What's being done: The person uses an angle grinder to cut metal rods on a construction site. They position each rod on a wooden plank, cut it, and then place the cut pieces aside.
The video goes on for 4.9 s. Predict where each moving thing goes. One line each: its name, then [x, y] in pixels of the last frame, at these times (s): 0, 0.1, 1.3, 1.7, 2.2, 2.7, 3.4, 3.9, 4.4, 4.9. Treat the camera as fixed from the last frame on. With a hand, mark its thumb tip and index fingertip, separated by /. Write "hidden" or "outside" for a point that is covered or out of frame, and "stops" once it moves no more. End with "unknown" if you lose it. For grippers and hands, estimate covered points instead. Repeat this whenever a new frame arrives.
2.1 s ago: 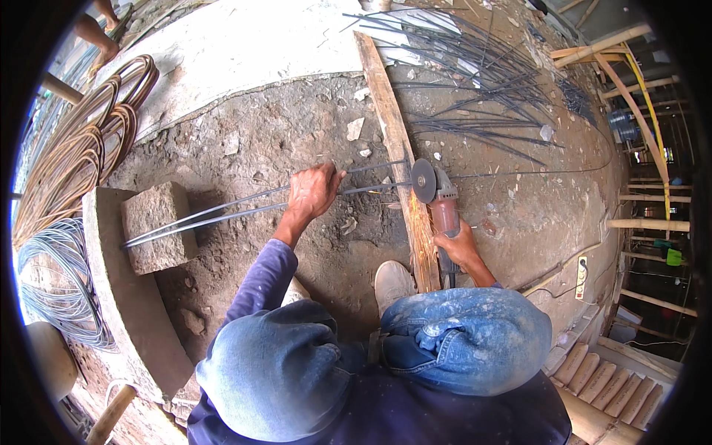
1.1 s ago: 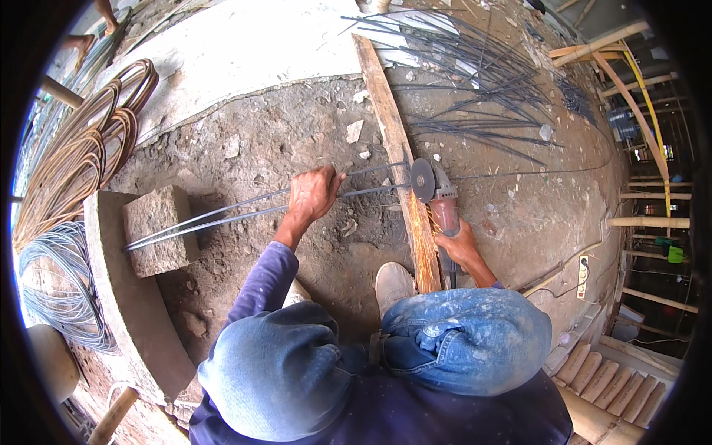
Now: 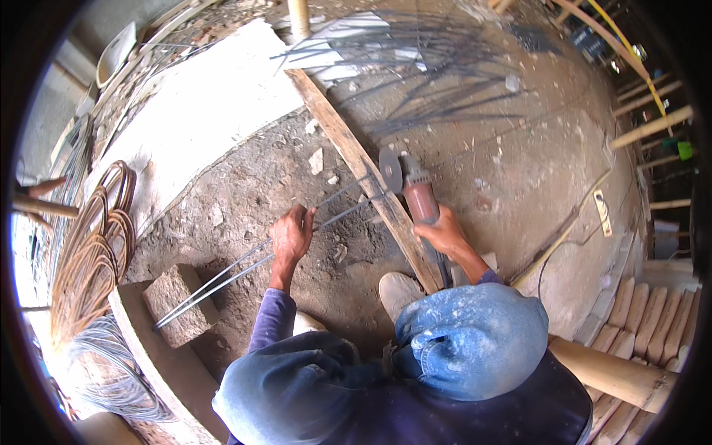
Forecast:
angle grinder: [417, 196] [434, 183] [543, 193] [541, 202] [544, 202] [543, 205] [539, 211] [536, 211] [571, 205] [571, 205]
long steel rod: [362, 204] [367, 201] [404, 179] [389, 189] [397, 184] [401, 182] [407, 189] [397, 198] [413, 186] [397, 192]
short steel rod: [261, 247] [272, 240] [320, 215] [305, 222] [317, 213] [323, 209] [315, 219] stops
left hand: [312, 209]/[301, 218] [311, 211]/[300, 219] [304, 211]/[293, 221] [306, 213]/[297, 220] [305, 214]/[296, 221] [305, 213]/[296, 219] [331, 241]/[312, 227] [325, 239]/[309, 248] [320, 235]/[300, 249] [321, 231]/[295, 248]
right hand: [415, 227]/[420, 215] [415, 222]/[420, 210] [505, 207]/[526, 208] [524, 208]/[522, 210] [532, 214]/[525, 213] [524, 211]/[521, 216] [513, 217]/[519, 228] [516, 210]/[540, 234] [519, 219]/[537, 240] [440, 182]/[450, 154]

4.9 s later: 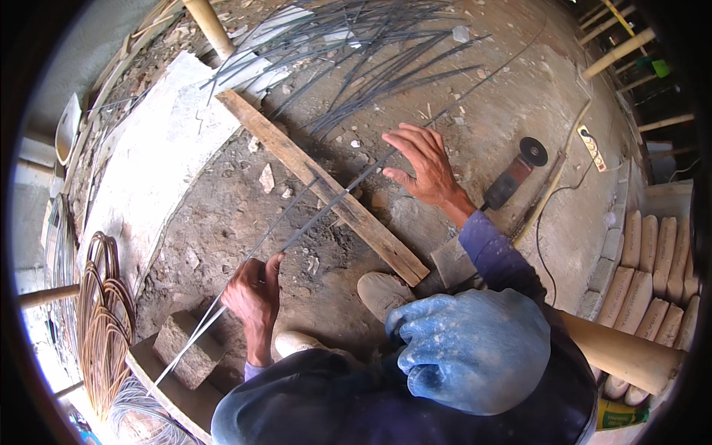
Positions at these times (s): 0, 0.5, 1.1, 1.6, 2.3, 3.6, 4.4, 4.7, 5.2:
long steel rod: [347, 191] [341, 176] [303, 32] outside outside [282, 119] [242, 85] [213, 5] outside
rebar bending bar: [542, 195] [542, 195] [542, 195] [542, 195] [542, 195] [532, 214] [567, 157] [530, 63] [373, 64]
left hand: [279, 255]/[260, 278] [215, 298]/[192, 310] [130, 285]/[134, 309] [101, 279]/[115, 307] [76, 260]/[81, 271] [158, 235]/[147, 254] [132, 194]/[117, 221] [75, 142]/[60, 180] unknown
right hand: [388, 169]/[394, 135] [396, 137]/[419, 123] [380, 7]/outside outside outside [521, 207]/[524, 209] [560, 146]/[545, 154] [493, 111]/[475, 135] [388, 157]/[388, 178]

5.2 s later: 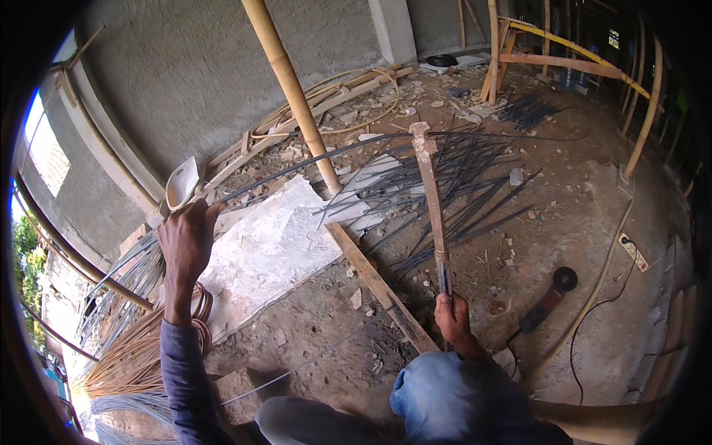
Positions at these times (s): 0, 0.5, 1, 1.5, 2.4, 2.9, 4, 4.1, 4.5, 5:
long steel rod: [345, 148] [342, 151] [344, 156] [346, 167] [348, 180] [371, 204] [459, 152] [464, 164] [457, 173] [486, 151]
rebar bending bar: [437, 228] [413, 228] [414, 230] [416, 235] [403, 249] [408, 252] [429, 246] [435, 255] [439, 261] [457, 261]
left hand: [219, 206]/[202, 221] [212, 214]/[197, 228] [217, 218]/[200, 234] [223, 223]/[206, 238] [246, 241]/[225, 262] [285, 253]/[269, 281] [367, 275]/[365, 299] [359, 276]/[349, 296] [358, 288]/[348, 308] [373, 278]/[362, 298]
right hand: [440, 294]/[439, 309] [421, 294]/[417, 303] [416, 300]/[413, 309] [413, 304]/[414, 316] [389, 305]/[388, 318] [376, 294]/[370, 310] [397, 293]/[378, 309] [401, 302]/[385, 318] [407, 312]/[394, 331] [420, 306]/[404, 326]

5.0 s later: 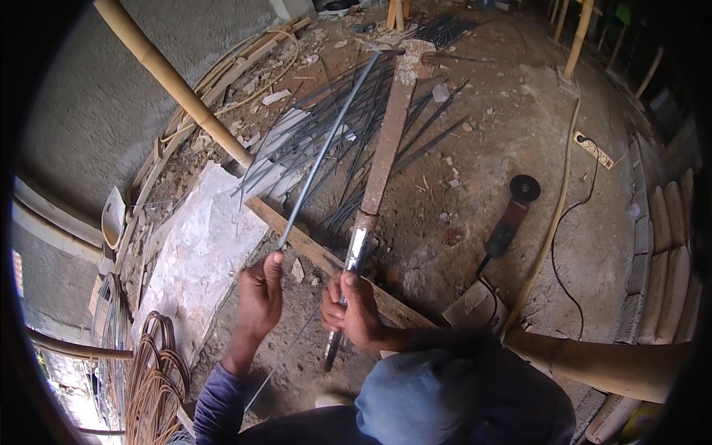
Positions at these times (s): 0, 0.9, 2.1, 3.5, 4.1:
long steel rod: [375, 57] [321, 74] [456, 105] [490, 145] [490, 145]
rebar bending bar: [373, 200] [426, 231] stops
cut steel rod piece: hidden hidden [207, 251] [254, 296] hidden
left hand: [278, 253]/[278, 278] [241, 251]/[238, 277] [187, 273]/[177, 297] [249, 304]/[242, 321] [297, 312]/[281, 275]
right hand: [346, 269]/[337, 296] [446, 153]/[471, 128] [406, 150]/[422, 145] [391, 253]/[387, 235] [317, 260]/[323, 266]

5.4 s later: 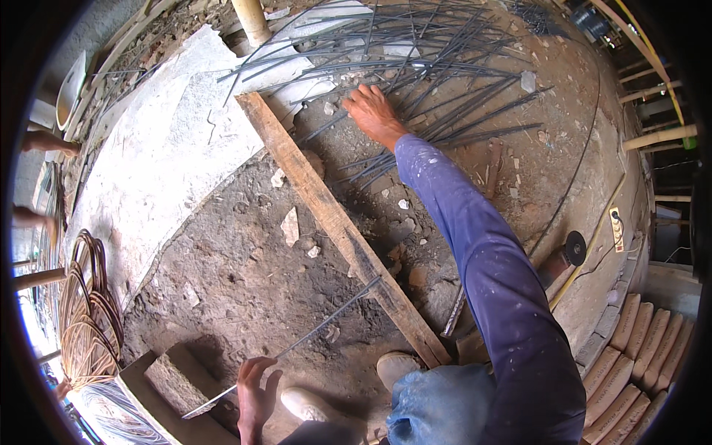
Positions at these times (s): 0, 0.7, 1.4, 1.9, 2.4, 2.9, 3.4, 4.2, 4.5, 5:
long steel rod: [576, 172] [576, 172] [576, 172] [576, 172] [564, 218] [570, 214] [475, 272] [365, 410] stops
dark steel rod: hidden [424, 136] [440, 173] [444, 169] [453, 158] [450, 159] [326, 185] [264, 265] [246, 291] [236, 285]
left hand: [279, 374]/[274, 363] [285, 369]/[274, 350] [332, 287]/[321, 253] [415, 212]/[401, 220] [408, 206]/[397, 206] [417, 200]/[400, 200] [224, 291]/[223, 291] [202, 342]/[199, 341] [199, 356]/[195, 355] [262, 377]/[265, 382]
right hand: [353, 110]/[349, 106] [397, 164]/[398, 157] [410, 211]/[410, 204] [420, 204]/[421, 202] [482, 323]/[479, 313] [485, 322]/[487, 313] [311, 380]/[308, 374] [316, 235]/[285, 210] [299, 236]/[305, 227] [248, 278]/[262, 264]

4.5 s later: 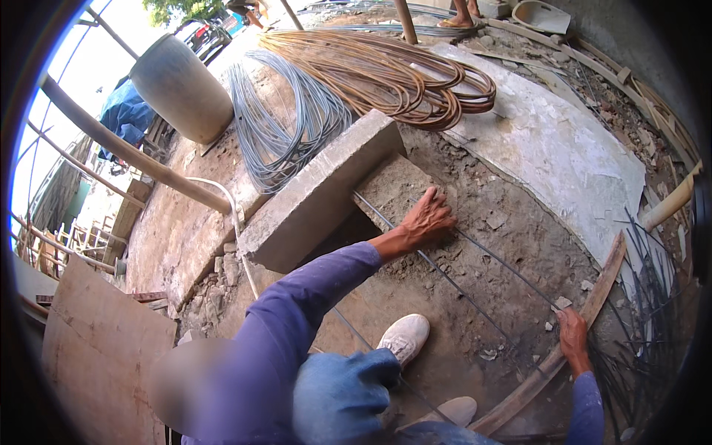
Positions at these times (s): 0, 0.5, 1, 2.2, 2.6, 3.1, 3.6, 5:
long steel rod: [417, 393] [417, 393] [403, 393] [433, 352] [433, 362] [428, 375] [416, 384] [416, 384]
short steel rod: [447, 277] [447, 277] [447, 277] [447, 277] [447, 277] [447, 277] [447, 277] [472, 260]
dark steel rod: [523, 278] [515, 264] [513, 271] [523, 271] [531, 278] [531, 266] [532, 268] [523, 275]
left hand: [443, 226]/[442, 221] [438, 295]/[420, 294] [381, 359]/[366, 350] [411, 328]/[413, 312] [405, 336]/[404, 328] [392, 340]/[393, 331] [435, 287]/[443, 268] [470, 261]/[471, 258]
right hand: [560, 312]/[561, 314] [527, 277]/[534, 286] [525, 282]/[527, 285] [536, 294]/[543, 288] [555, 300]/[555, 299] [553, 289]/[553, 289] [555, 288]/[555, 288] [546, 294]/[545, 299]

